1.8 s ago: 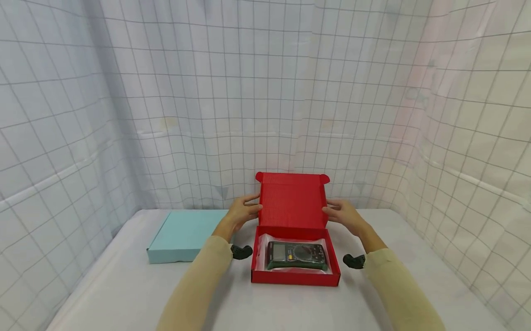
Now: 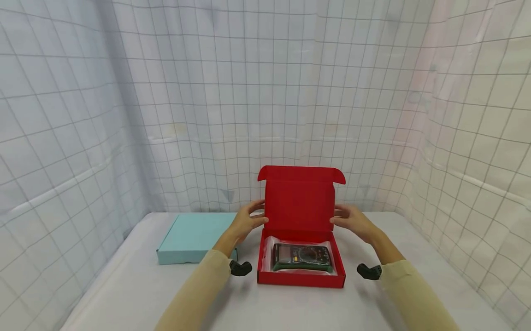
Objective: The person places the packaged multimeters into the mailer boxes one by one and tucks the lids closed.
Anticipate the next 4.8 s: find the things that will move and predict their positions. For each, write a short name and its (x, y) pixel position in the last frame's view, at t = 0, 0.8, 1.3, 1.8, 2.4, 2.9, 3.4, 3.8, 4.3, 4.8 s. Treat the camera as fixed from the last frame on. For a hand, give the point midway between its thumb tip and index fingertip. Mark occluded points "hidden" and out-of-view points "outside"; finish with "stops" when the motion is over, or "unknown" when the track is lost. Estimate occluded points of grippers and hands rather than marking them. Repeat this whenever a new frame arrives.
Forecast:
red mailer box: (300, 234) (302, 237) (302, 242) (304, 248) (303, 248) (304, 251) (304, 255) stops
left hand: (259, 210) (260, 222) (261, 226) (261, 229) (259, 231) (256, 228) (256, 233) (257, 236) (254, 242) (254, 245)
right hand: (321, 213) (321, 223) (322, 229) (323, 231) (327, 234) (331, 233) (332, 239) (334, 241) (336, 246) (336, 248)

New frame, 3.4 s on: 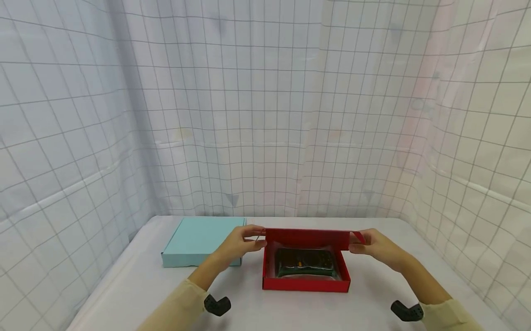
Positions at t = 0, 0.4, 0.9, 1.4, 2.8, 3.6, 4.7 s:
left hand: (259, 236) (259, 240) (257, 245) (257, 249) (259, 262) (259, 264) (255, 281)
right hand: (335, 243) (337, 246) (339, 251) (339, 253) (330, 266) (314, 275) (314, 274)

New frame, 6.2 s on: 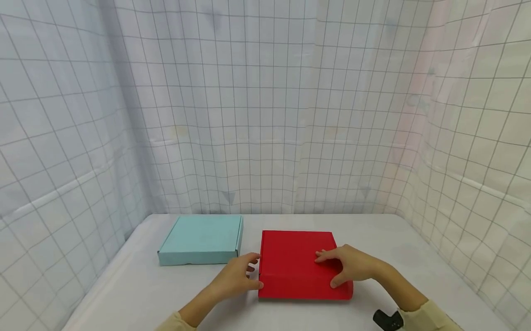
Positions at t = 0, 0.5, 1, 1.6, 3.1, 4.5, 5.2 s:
right hand: (313, 272) (313, 269) (322, 268) (337, 270) (338, 285) (327, 274) (326, 276)

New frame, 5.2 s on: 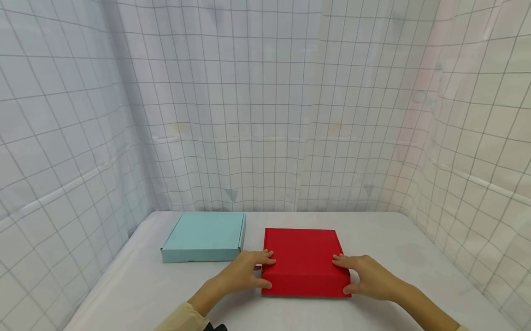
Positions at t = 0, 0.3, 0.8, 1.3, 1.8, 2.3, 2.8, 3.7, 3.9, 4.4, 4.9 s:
red mailer box: (304, 262) (303, 262) (304, 261) (303, 261) (304, 261) (304, 258) (304, 258) (302, 251) (302, 249) (300, 242) (300, 239)
left hand: (267, 272) (266, 271) (266, 271) (266, 271) (267, 271) (267, 271) (267, 271) (265, 260) (265, 257) (265, 250) (266, 247)
right hand: (328, 275) (328, 274) (327, 274) (328, 273) (327, 273) (327, 273) (327, 273) (326, 263) (326, 261) (323, 253) (322, 248)

